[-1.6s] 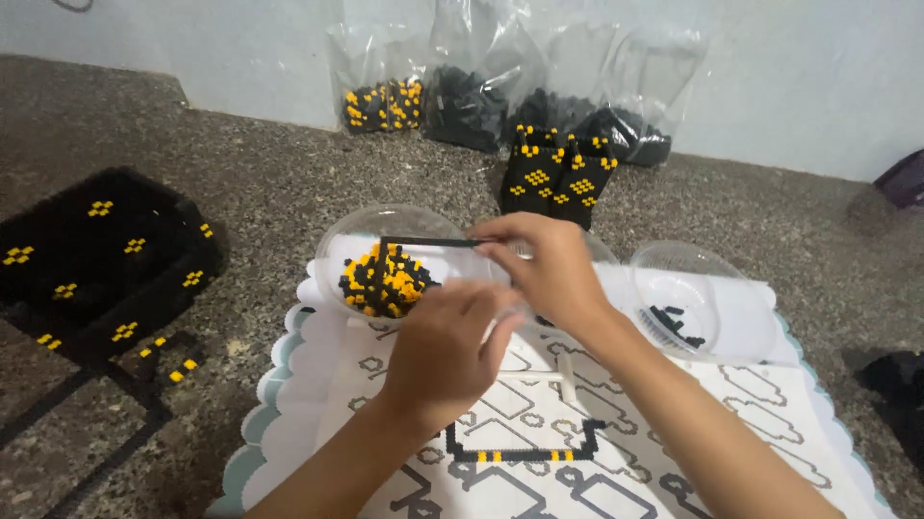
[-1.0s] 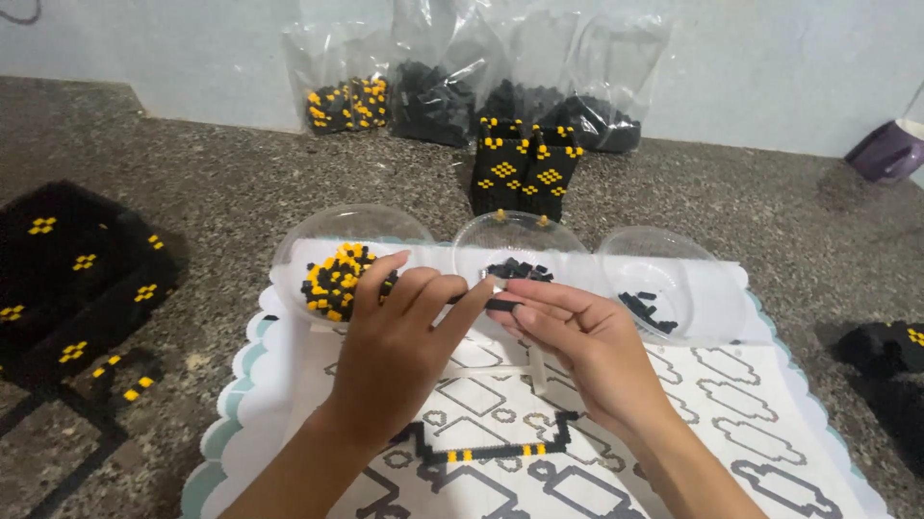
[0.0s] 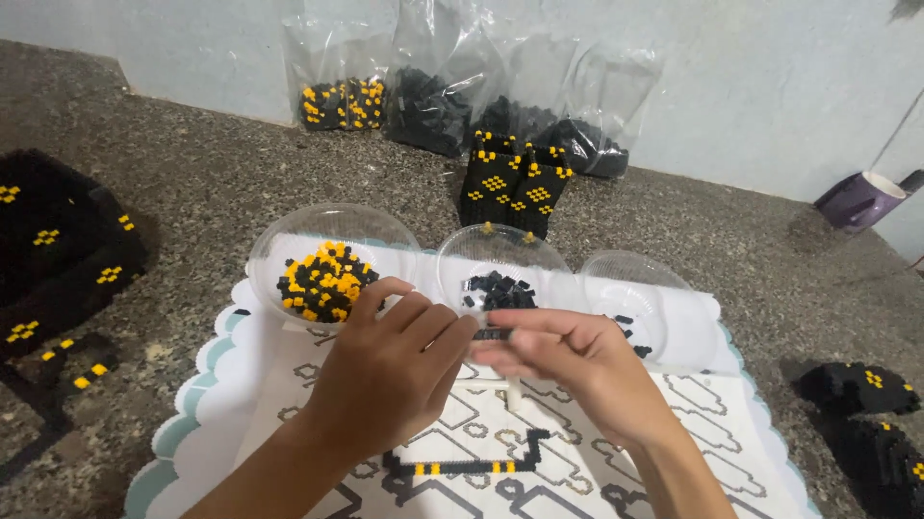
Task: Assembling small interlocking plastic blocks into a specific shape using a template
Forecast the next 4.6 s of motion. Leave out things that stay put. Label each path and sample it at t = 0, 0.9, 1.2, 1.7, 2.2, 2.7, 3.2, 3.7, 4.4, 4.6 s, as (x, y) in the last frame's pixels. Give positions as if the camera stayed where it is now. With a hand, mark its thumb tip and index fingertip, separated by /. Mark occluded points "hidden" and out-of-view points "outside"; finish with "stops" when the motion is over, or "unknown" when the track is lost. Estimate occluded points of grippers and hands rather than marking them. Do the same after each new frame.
L-shaped black block strip: (481, 334) hidden hidden hidden (256, 294) stops
black and yellow block outline assembly: (459, 467) (459, 467) (459, 467) (459, 467) (383, 449) (353, 429) stops
small black block piece: (500, 334) (611, 342) (631, 332) (617, 356) (582, 383) (536, 412) (528, 416) stops
left hand: (459, 333)/(472, 329) (377, 359)/(406, 304) (333, 298)/(348, 280) (308, 320)/(383, 265) (539, 494)/(552, 425) (511, 423)/(525, 401) (514, 414)/(530, 396) stops
right hand: (513, 341)/(484, 315) (621, 348)/(601, 335) (648, 342)/(632, 328) (630, 362)/(613, 348) (592, 389)/(581, 380) (549, 418)/(532, 410) (534, 427)/(519, 404) stops

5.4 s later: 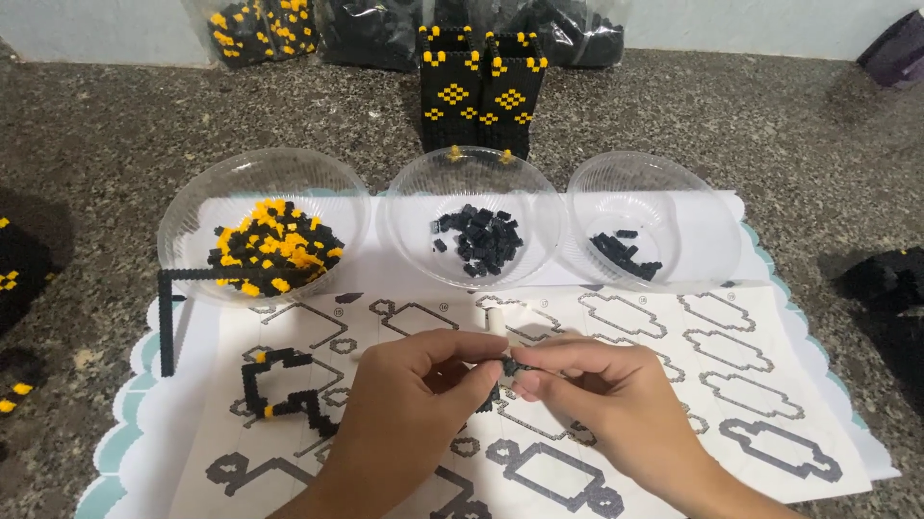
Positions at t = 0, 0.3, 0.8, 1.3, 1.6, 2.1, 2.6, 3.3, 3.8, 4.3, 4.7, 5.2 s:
black and yellow block outline assembly: (309, 404) (306, 403) (395, 432) stops
small white plastic hammer: (495, 320) (495, 320) (464, 336) (470, 357) (477, 381) (485, 388) (480, 394) (473, 384) (460, 347) (422, 354) stops
small black block piece: (513, 366) (514, 373) (502, 391) (496, 409) stops
left hand: (495, 370)/(509, 348) (492, 374)/(506, 349) (454, 364)/(458, 324) (460, 356)/(457, 365) (463, 375)/(452, 393) (467, 383)/(457, 398) (471, 390)/(451, 408) (463, 379)/(438, 395) (443, 353)/(444, 349) (285, 231)/(280, 228) (286, 249)/(285, 244) (277, 256)/(276, 234)
right hand: (527, 381)/(511, 358) (521, 388)/(510, 362) (512, 423)/(516, 405) (515, 436)/(507, 418) (514, 441)/(502, 423) (513, 445)/(501, 430) (508, 443)/(501, 430) (512, 441)/(495, 429) (585, 336)/(578, 324) (557, 326)/(552, 321) (279, 229)/(267, 230) (298, 241)/(289, 240)

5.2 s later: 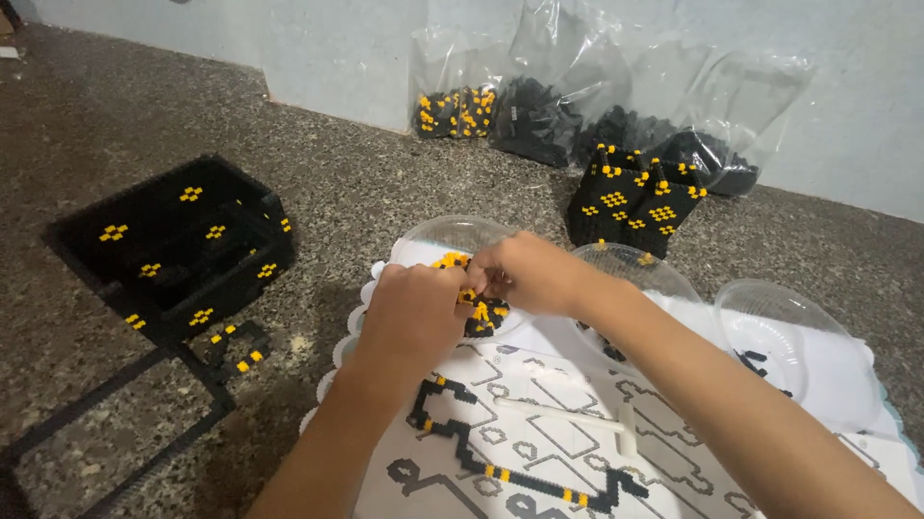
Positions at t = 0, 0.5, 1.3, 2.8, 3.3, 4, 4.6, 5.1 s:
black and yellow block outline assembly: (517, 479) (517, 479) (517, 479) (476, 475) (482, 472) (492, 471) (501, 475) (502, 474)
tiny yellow block: hidden (483, 273) hidden (688, 482) (681, 486) stops
left hand: (465, 300)/(463, 282) (482, 281)/(478, 249) (505, 277)/(510, 241) (667, 482)/(674, 480) (667, 477)/(675, 475) (668, 475)/(674, 475) (671, 480)/(680, 476) (666, 483)/(675, 477)
right hand: (485, 293)/(476, 290) (500, 270)/(477, 246) (524, 267)/(510, 220) (699, 494)/(688, 473) (698, 496)/(684, 467) (693, 497)/(685, 460) stops

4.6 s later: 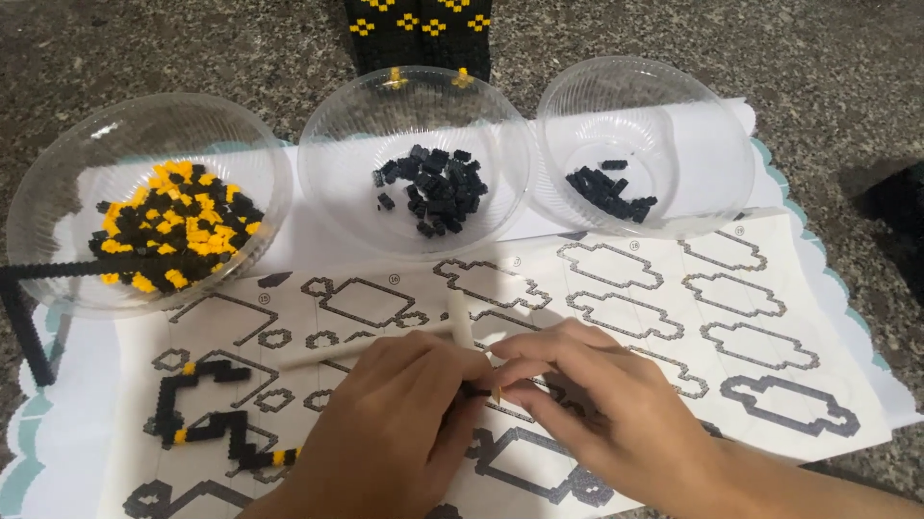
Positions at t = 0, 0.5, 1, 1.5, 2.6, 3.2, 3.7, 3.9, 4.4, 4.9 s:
black and yellow block outline assembly: (270, 460) (269, 460) (267, 461) (243, 459) (355, 445) stops
small white plastic hammer: (375, 343) (375, 343) (375, 343) (375, 343) (477, 385) (458, 369) (423, 388) (414, 347) (422, 410) (344, 350)
tiny yellow block: (498, 392) (498, 392) (497, 393) (497, 390) hidden (463, 424) hidden hidden hidden hidden
left hand: (477, 390)/(489, 380) (476, 393)/(486, 381) (473, 391)/(488, 379) (473, 389)/(475, 356) (467, 393)/(451, 413) (443, 383)/(429, 399) (408, 387)/(389, 408) (396, 360)/(373, 381) (411, 407)/(389, 422) (311, 368)/(319, 372)
right hand: (514, 395)/(501, 353) (516, 396)/(501, 352) (512, 399)/(499, 352) (510, 403)/(499, 369) (498, 485)/(521, 452) (491, 482)/(503, 447) (478, 500)/(477, 463) (465, 472)/(470, 428) (498, 452)/(491, 405) (519, 433)/(530, 397)

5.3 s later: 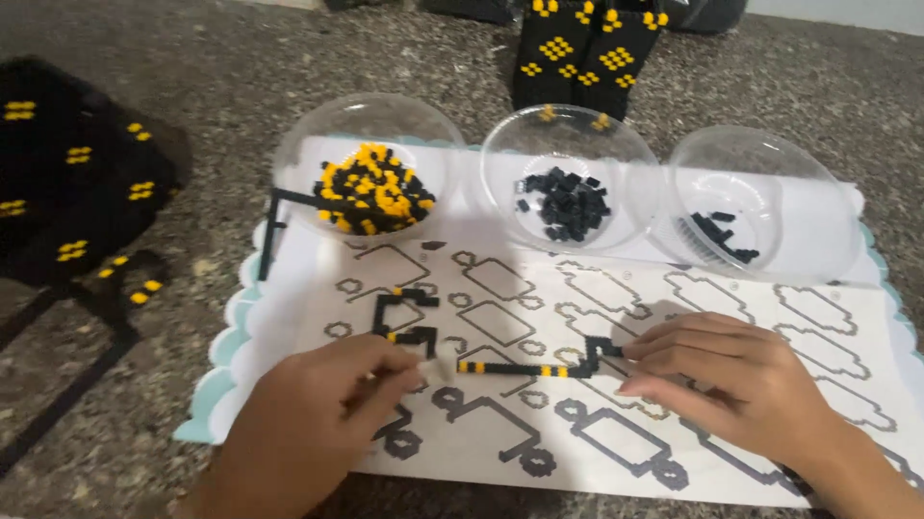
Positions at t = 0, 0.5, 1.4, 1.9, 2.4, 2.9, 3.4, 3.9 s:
black and yellow block outline assembly: (498, 369) (498, 369) (498, 369) (498, 369) (498, 369) (394, 326) (379, 339) (380, 336)
small white plastic hammer: (430, 369) (408, 334) (340, 310) (400, 270) (546, 317) (466, 301) stops
small black block piece: (612, 350) (612, 350) (612, 350) (612, 350) (612, 350) (587, 354) (584, 348) (584, 347)
left hand: (410, 371)/(408, 369) (396, 352)/(389, 357) (346, 324)/(347, 339) (402, 300)/(392, 309) (540, 312)/(539, 299) (543, 395)/(555, 346) stops
right hand: (628, 399)/(634, 383) (631, 399)/(628, 383) (639, 406)/(631, 391) (641, 430)/(627, 398) (612, 472)/(608, 414) (598, 429)/(600, 389) (597, 419)/(590, 390) (598, 421)/(593, 391)

